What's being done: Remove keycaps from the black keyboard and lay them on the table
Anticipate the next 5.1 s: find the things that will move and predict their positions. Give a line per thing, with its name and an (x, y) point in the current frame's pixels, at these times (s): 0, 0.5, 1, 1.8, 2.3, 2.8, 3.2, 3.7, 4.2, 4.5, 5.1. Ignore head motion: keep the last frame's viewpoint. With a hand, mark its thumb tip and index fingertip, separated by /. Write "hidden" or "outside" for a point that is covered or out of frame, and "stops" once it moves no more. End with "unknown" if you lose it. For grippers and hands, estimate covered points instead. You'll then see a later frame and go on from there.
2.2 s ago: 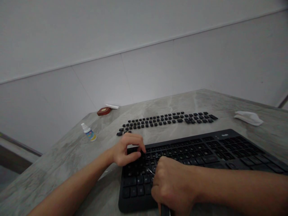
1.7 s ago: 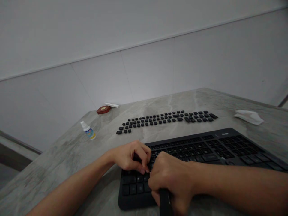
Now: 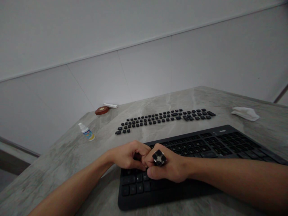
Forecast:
black keycap puller: (158, 159) (158, 165) (170, 199) (155, 162) (164, 186) (156, 160) (156, 157) (156, 160) (161, 170) (156, 154) (154, 151)
left hand: (148, 171)/(143, 169) (149, 171)/(141, 169) (150, 175)/(144, 176) (147, 167)/(143, 167) (149, 166)/(146, 170) (148, 163)/(143, 166) (148, 162)/(148, 165) (147, 166)/(147, 167) (148, 167)/(147, 164) (150, 174)/(148, 172) (152, 176)/(147, 173)
right hand: (147, 178)/(161, 170) (154, 178)/(164, 173) (173, 211)/(170, 192) (154, 174)/(163, 170) (164, 195)/(169, 181) (155, 174)/(163, 169) (155, 171)/(163, 167) (153, 173)/(161, 168) (158, 176)/(167, 171) (152, 169)/(159, 166) (148, 160)/(153, 165)

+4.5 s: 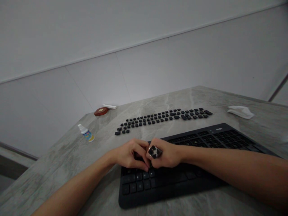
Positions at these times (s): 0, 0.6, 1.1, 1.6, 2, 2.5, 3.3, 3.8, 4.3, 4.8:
black keycap puller: (155, 152) (153, 149) (156, 150) (170, 138) (173, 132) (171, 134) (169, 135) (168, 136) (168, 136) (187, 196)
black keycap: hidden hidden hidden (150, 158) (142, 136) (137, 136) (135, 132) (134, 130) (133, 130) (131, 131)
left hand: (149, 172)/(148, 170) (151, 173)/(146, 171) (151, 171)/(144, 172) (152, 164)/(149, 165) (143, 137)/(144, 138) (138, 136)/(136, 137) (135, 133)/(135, 132) (132, 131)/(135, 125) (132, 130)/(134, 125) (146, 147)/(154, 146)
right hand: (151, 167)/(158, 164) (147, 159)/(152, 163) (149, 157)/(157, 164) (158, 147)/(167, 154) (160, 141)/(171, 147) (158, 144)/(168, 149) (158, 145)/(168, 151) (157, 146)/(167, 152) (157, 147)/(167, 151) (176, 212)/(181, 191)

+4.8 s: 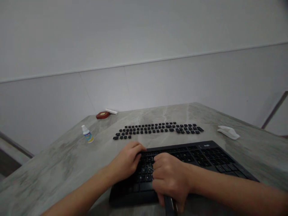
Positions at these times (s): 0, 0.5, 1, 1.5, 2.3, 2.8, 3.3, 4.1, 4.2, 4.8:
black keycap puller: (169, 201) (161, 207) (162, 202) (162, 200) (154, 171) (156, 188) (154, 165) (156, 193) (155, 185) (156, 187)
left hand: (140, 154)/(147, 154) (137, 163)/(144, 164) (139, 172)/(141, 177) (140, 172)/(139, 178) (140, 167)/(142, 170) (135, 167)/(141, 172) (132, 169)/(141, 174) (134, 168)/(144, 172) stops
right hand: (157, 213)/(165, 196) (154, 211)/(155, 197) (158, 208)/(156, 195) (153, 195)/(157, 195) (145, 177)/(158, 175) (155, 189)/(156, 189) (146, 175)/(157, 174) (155, 192)/(156, 190) (155, 187)/(156, 187) (153, 185)/(157, 186)

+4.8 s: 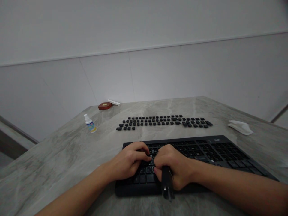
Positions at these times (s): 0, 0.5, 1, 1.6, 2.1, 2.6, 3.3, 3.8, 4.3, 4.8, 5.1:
black keycap puller: (166, 178) (165, 158) (166, 175) (163, 149) (164, 148) (164, 157) (168, 149) (172, 148) (172, 148) stops
left hand: (141, 158)/(151, 163) (141, 158)/(152, 164) (140, 159)/(153, 164) (141, 159)/(156, 164) (142, 160)/(157, 166) (142, 160)/(156, 167) (143, 164)/(160, 165) (153, 162)/(156, 161) (152, 160)/(154, 160) (150, 158)/(151, 162) (149, 159)/(151, 162)
right hand: (163, 176)/(168, 178) (157, 164)/(168, 166) (162, 173)/(167, 175) (155, 158)/(165, 162) (154, 155)/(165, 160) (157, 162)/(167, 166) (158, 153)/(170, 158) stops

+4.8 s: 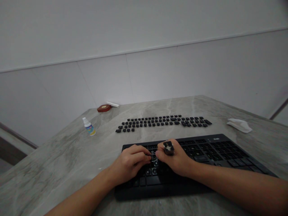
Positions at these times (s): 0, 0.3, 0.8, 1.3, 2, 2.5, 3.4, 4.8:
black keycap: hidden hidden (148, 157) (140, 142) (132, 137) (131, 138) (127, 139) (131, 138)
left hand: (149, 160)/(150, 164) (148, 160)/(150, 164) (147, 160)/(147, 165) (137, 144)/(135, 150) (125, 138)/(128, 140) (129, 140)/(133, 140) (125, 137)/(128, 141) (126, 139)/(128, 140)

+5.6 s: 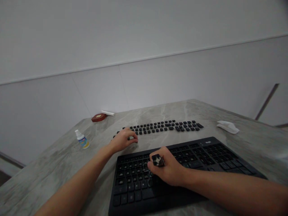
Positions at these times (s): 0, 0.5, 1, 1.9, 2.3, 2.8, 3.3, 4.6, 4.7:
black keycap puller: (158, 161) (158, 162) (157, 162) (159, 159) (163, 167) (168, 213) outside (159, 173) (162, 167)
left hand: (137, 141)/(137, 142) (137, 137)/(137, 138) (136, 140)/(136, 141) (131, 140)/(135, 133) (133, 137)/(137, 132) (156, 155)/(161, 156) (147, 171)/(152, 174) (150, 166)/(151, 172) (151, 165)/(151, 172)
right hand: (150, 167)/(164, 169) (151, 168)/(163, 169) (152, 169)/(163, 170) (150, 165)/(161, 167) (153, 170)/(166, 172) outside/(162, 201) outside/(166, 201) (153, 176)/(165, 178) (154, 170)/(166, 174)

